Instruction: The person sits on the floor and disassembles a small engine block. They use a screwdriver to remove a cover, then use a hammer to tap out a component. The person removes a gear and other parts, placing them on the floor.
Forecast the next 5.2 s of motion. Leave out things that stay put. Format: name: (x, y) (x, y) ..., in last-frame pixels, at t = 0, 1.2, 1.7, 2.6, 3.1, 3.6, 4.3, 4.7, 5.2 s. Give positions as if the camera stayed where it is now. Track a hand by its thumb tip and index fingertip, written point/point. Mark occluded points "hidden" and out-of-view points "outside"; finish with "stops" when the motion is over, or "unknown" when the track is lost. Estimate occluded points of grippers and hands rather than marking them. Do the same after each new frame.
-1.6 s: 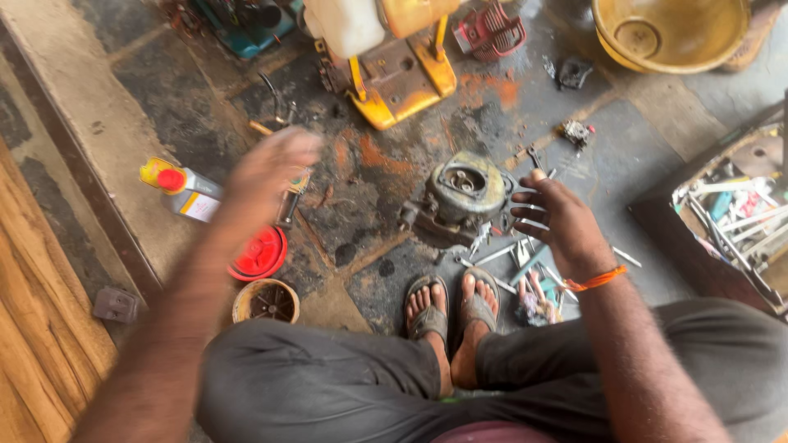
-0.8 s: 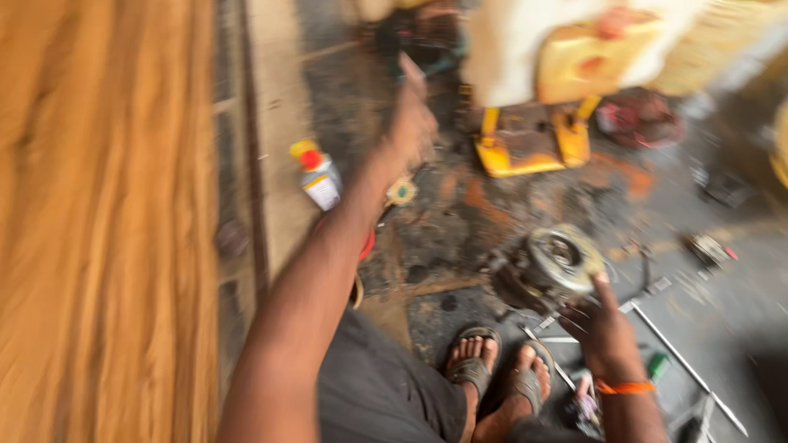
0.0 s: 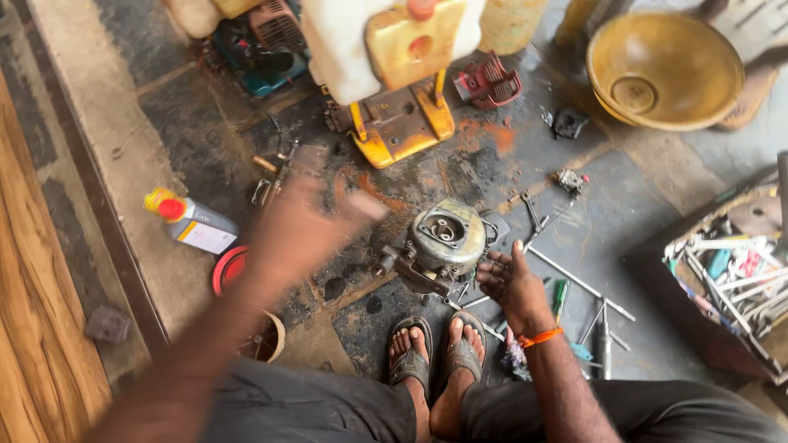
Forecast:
small metal engine block: (441, 249) (452, 242) (475, 236) (454, 245) (440, 243) (429, 245) (416, 245) (409, 246) (430, 249)
left hand: (356, 216)/(318, 163) (455, 273)/(405, 199) (457, 252)/(418, 200) (414, 269)/(401, 215) (386, 233)/(423, 237) (388, 235)/(406, 242) (391, 250)/(379, 241) (382, 221)/(366, 207) (427, 215)/(406, 186)
right hand: (518, 245)/(487, 255) (498, 250)/(463, 252) (560, 247)/(505, 243) (477, 292)/(503, 242) (458, 279)/(484, 235) (443, 280)/(466, 236) (424, 276)/(447, 236) (433, 265)/(435, 212) (522, 256)/(532, 219)

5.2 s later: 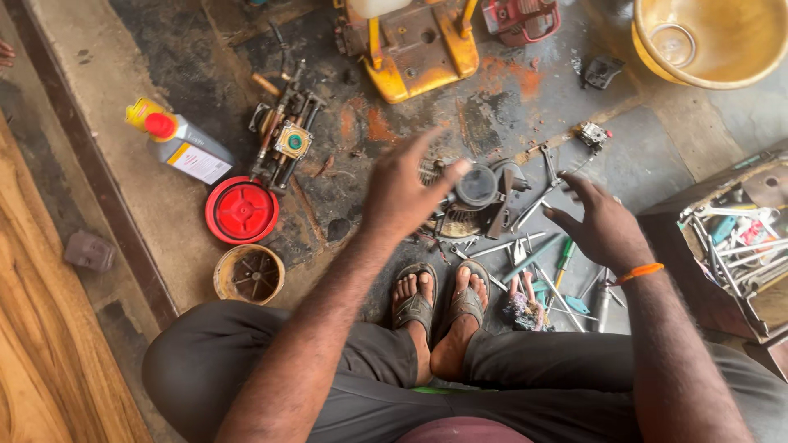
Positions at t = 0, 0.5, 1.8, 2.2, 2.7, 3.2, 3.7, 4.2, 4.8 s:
green-handled screwdriver: (564, 261) (564, 261) (564, 261) (564, 261) (564, 261) (564, 247) (616, 198) (599, 203) (562, 183)
multicoloured cleaning rag: (523, 310) (521, 323) (500, 286) (495, 312) (500, 318) stops
left hand: (462, 164)/(437, 129) (431, 173)/(419, 151) (484, 281)/(482, 286) (478, 274)/(460, 265) (362, 257)/(331, 202) (365, 235)/(341, 209) (451, 214)/(447, 177) (538, 188)/(541, 170) (530, 187)/(537, 167)
right hand: (546, 217)/(561, 179) (508, 313)/(516, 295) (497, 286)/(500, 274) (510, 313)/(499, 295) (561, 247)/(591, 239) (550, 250)/(574, 235) (595, 190)/(626, 152) (560, 160)/(610, 112) (548, 152)/(620, 117)

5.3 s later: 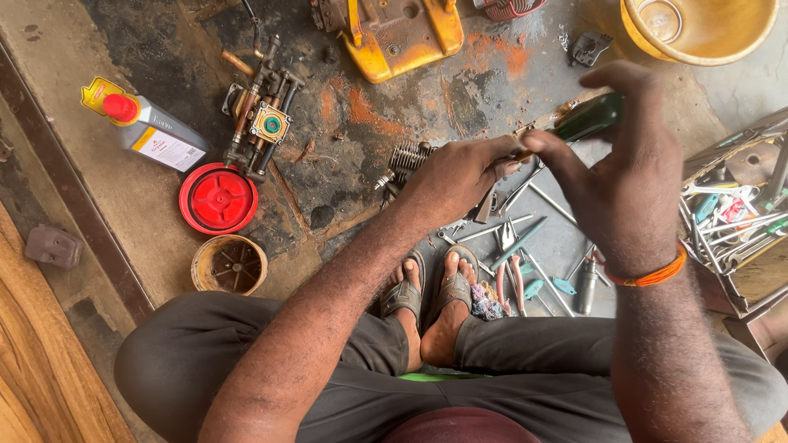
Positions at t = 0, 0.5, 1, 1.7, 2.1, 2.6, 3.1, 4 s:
small metal engine block: (441, 181) (439, 173) (435, 165) (446, 184) (452, 185) (451, 186) (453, 190) (456, 190)
green-handled screwdriver: (579, 124) outside outside hidden hidden hidden (625, 203) hidden
left hand: (515, 167)/(524, 146) (477, 204)/(492, 149) (505, 184)/(506, 137) (531, 164)/(528, 150) (542, 177)/(519, 134) (538, 175)/(530, 156) (529, 165)/(519, 151) (506, 182)/(506, 172)
right hand: (550, 120)/(596, 99) (613, 89)/(567, 136) (586, 72)/(557, 93) (543, 162)/(538, 132) (539, 149)/(555, 128) (542, 175)/(531, 123) (551, 173)/(561, 121) (550, 171)/(553, 138)

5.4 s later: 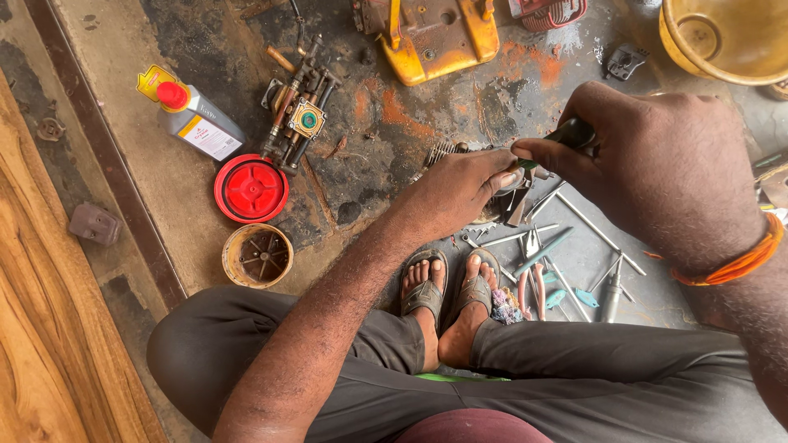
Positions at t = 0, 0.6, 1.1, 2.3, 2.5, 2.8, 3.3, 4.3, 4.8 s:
small metal engine block: (480, 182) (475, 181) (477, 174) (462, 177) (463, 178) (469, 177) stops
green-handled screwdriver: (557, 141) (521, 167) (483, 175) (507, 165) (516, 158) (512, 145) (519, 118) (518, 142) (516, 144)
left hand: (510, 175)/(517, 161) (504, 202)/(521, 141) (497, 212)/(510, 132) (510, 181)/(505, 168) (520, 176)/(504, 151) (506, 173)/(504, 156) (500, 169)/(494, 150) (526, 176)/(508, 139) (521, 167)/(514, 142)
right hand: (526, 155)/(586, 138) (600, 120)/(565, 151) (560, 189)/(551, 222) (514, 190)/(508, 138) (524, 169)/(565, 134) (518, 181)/(518, 129) (523, 154)/(549, 116) (520, 158)/(534, 130) (514, 162)/(502, 122)

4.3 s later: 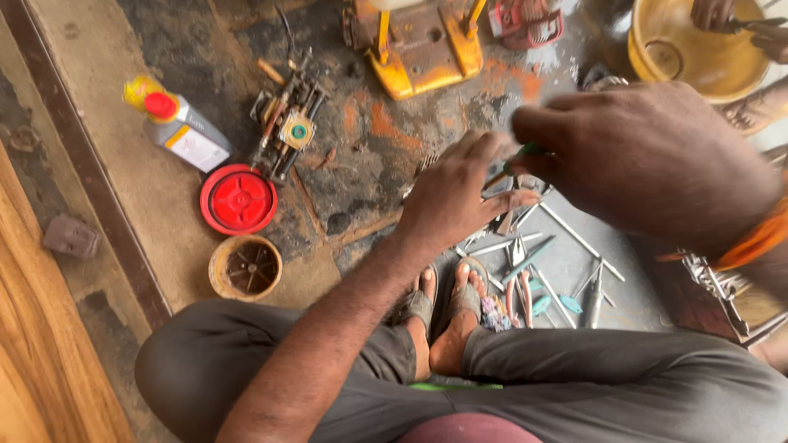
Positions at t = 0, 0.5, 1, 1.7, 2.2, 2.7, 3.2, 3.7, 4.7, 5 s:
green-handled screwdriver: (522, 158) (522, 160) (532, 136) (558, 146) (631, 156) (522, 176) (521, 173) (517, 180) stops
left hand: (526, 190)/(507, 154) (522, 181)/(513, 158) (511, 180)/(499, 160) (503, 190)/(504, 164) (475, 212)/(471, 178) (463, 201)/(471, 189) (473, 212)/(470, 175) (474, 237)/(455, 224) (468, 206)/(456, 215) (469, 206)/(456, 208)
right hand: (525, 174)/(536, 147) (520, 178)/(507, 139) (528, 176)/(540, 123) (503, 177)/(520, 144) (565, 166)/(570, 130) (511, 198)/(520, 182) (511, 198)/(525, 183) (510, 199)/(519, 185) stops

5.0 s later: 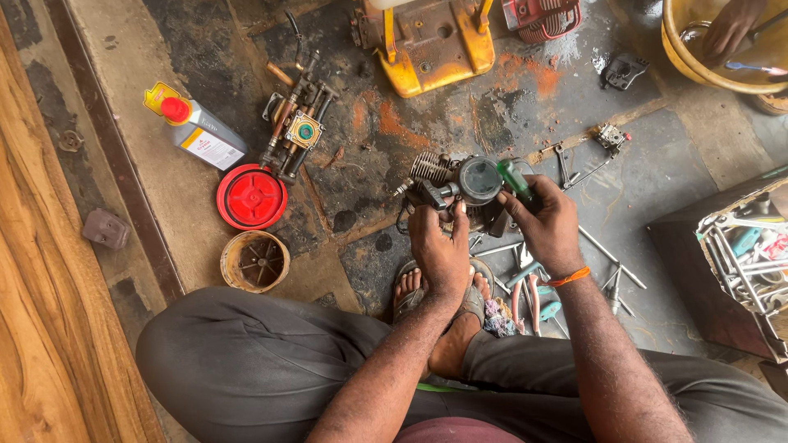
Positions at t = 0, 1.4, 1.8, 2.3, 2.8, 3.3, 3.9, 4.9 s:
left hand: (462, 208)/(450, 210) (455, 221)/(438, 213) (457, 218)/(436, 210) (460, 208)/(447, 211) (460, 207)/(453, 210) (461, 208)/(452, 208) (463, 210)/(449, 205) (482, 225)/(481, 224)

